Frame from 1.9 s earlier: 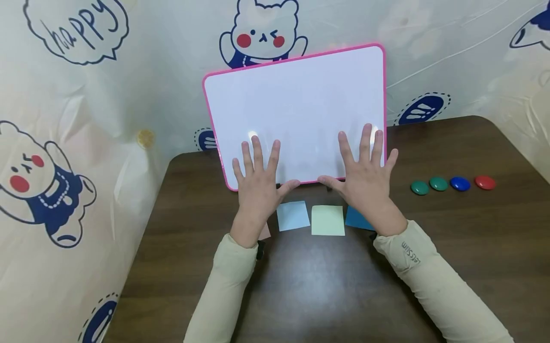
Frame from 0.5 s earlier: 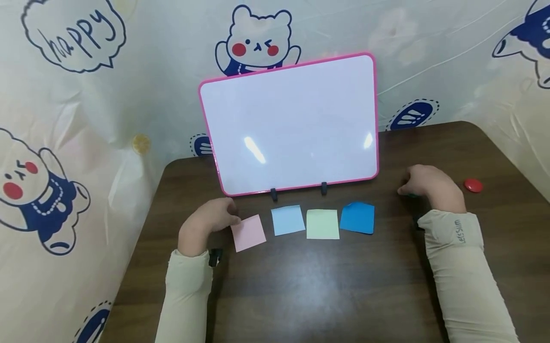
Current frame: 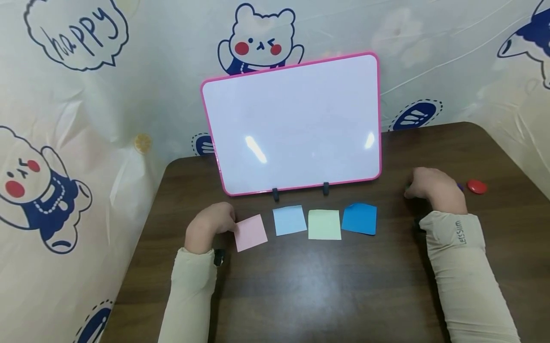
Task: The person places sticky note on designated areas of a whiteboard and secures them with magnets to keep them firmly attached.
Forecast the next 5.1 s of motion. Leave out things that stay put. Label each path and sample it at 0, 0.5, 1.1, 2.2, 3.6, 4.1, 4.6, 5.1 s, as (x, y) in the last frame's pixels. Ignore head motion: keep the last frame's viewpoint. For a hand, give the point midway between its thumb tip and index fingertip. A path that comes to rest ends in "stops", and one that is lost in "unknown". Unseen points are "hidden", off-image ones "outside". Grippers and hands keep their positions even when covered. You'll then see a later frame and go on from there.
pink sticky note: (250, 232) (249, 228) (250, 220) (248, 210) (254, 169) (253, 154) (246, 139) (235, 127)
green round magnet: hidden hidden (403, 171) (399, 166) (370, 146) (343, 146) (331, 142) (316, 135)
left hand: (228, 227) (226, 221) (227, 214) (231, 196) (233, 159) (233, 144) (223, 131) (211, 118)
right hand: (403, 192) (400, 188) (396, 170) (390, 165) (360, 149) (333, 149) (321, 146) (306, 139)

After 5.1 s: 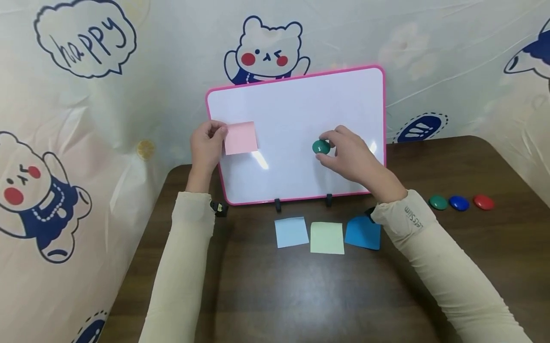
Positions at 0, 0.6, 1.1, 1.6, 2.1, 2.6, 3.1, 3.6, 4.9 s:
pink sticky note: (241, 138) (237, 127) (238, 124) (238, 123) (236, 129) (235, 130) (235, 130) (236, 130) (238, 126)
green round magnet: (321, 147) (305, 147) (288, 134) (254, 116) (236, 112) stops
left hand: (216, 125) (214, 115) (214, 112) (214, 111) (216, 112) (216, 110) (216, 111) (217, 111) (229, 134)
right hand: (310, 150) (296, 150) (277, 137) (243, 118) (227, 114) (225, 114) (225, 114) (227, 113) (262, 120)

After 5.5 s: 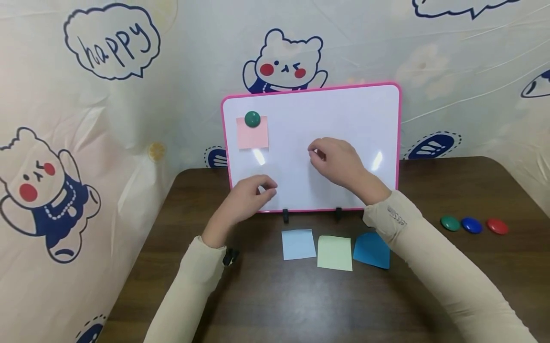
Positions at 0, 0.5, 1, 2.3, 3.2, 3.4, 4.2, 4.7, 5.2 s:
light blue sticky note: (298, 245) (298, 245) (298, 245) (295, 246) (296, 231) (296, 230) (293, 213) (295, 196) (300, 180)
green round magnet: (449, 223) (449, 223) (449, 223) (448, 222) (444, 223) (443, 223) (432, 208) (419, 202) (401, 195)
left hand: (268, 191) (277, 222) (280, 233) (273, 233) (275, 216) (275, 214) (273, 198) (273, 182) (278, 167)
right hand: (301, 154) (330, 169) (367, 180) (441, 222) (438, 224) (438, 224) (422, 209) (409, 203) (390, 197)

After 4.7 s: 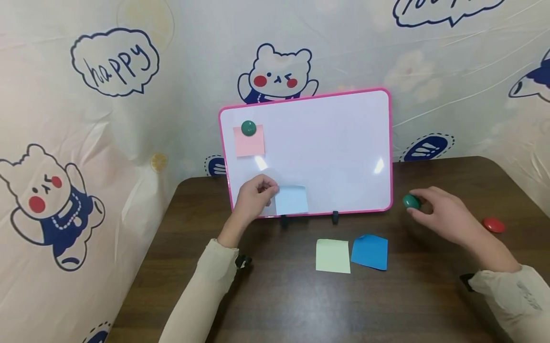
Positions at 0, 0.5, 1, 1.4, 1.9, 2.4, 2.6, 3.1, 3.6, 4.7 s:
light blue sticky note: (291, 200) (296, 184) (299, 172) (298, 166) (298, 155) (295, 144) (293, 142) (290, 139) (284, 140) (283, 141)
green round magnet: (412, 202) (393, 196) (374, 191) (356, 187) (340, 179) (331, 172) (324, 168) (308, 146) (292, 129) (287, 124)
left hand: (269, 187) (273, 172) (275, 160) (275, 154) (274, 143) (270, 131) (269, 129) (266, 126) stops
right hand: (403, 204) (384, 198) (364, 195) (346, 190) (329, 184) (320, 177) (313, 173) (298, 150) (281, 132) (278, 125)

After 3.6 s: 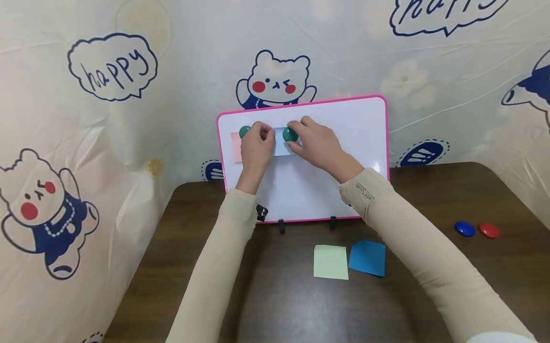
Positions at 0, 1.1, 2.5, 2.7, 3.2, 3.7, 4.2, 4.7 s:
light green sticky note: (331, 262) (331, 262) (331, 262) (331, 262) (331, 262) (331, 264) (324, 245) (316, 235)
blue round magnet: (465, 229) (465, 229) (465, 229) (465, 229) (465, 229) (457, 225) (454, 227) (436, 209)
left hand: (264, 130) (264, 130) (292, 214) (300, 234) (310, 251) (308, 249) (304, 230) (298, 219)
right hand: (280, 137) (276, 130) (348, 169) (371, 178) (442, 212) (455, 229) (450, 227) (427, 209)

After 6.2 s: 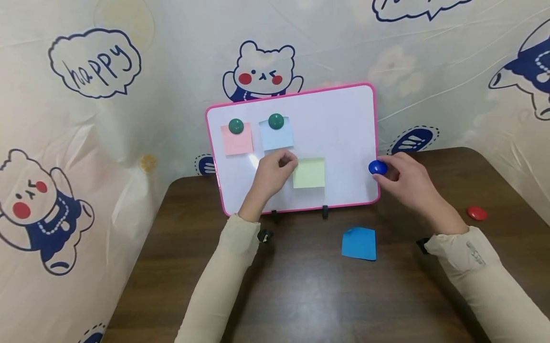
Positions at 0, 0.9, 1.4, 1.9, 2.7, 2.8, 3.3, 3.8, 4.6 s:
light green sticky note: (309, 173) (315, 148) (311, 142) (307, 137) (306, 134) (306, 135) (306, 134) (307, 134) (311, 130)
blue round magnet: (378, 168) (346, 149) (327, 136) (316, 122) (312, 117) stops
left hand: (288, 162) (293, 135) (293, 129) (292, 121) (290, 117) (290, 118) (291, 117) (290, 117) (314, 170)
right hand: (369, 170) (337, 152) (317, 138) (307, 121) (303, 116) (303, 116) (303, 116) (305, 116) (384, 144)

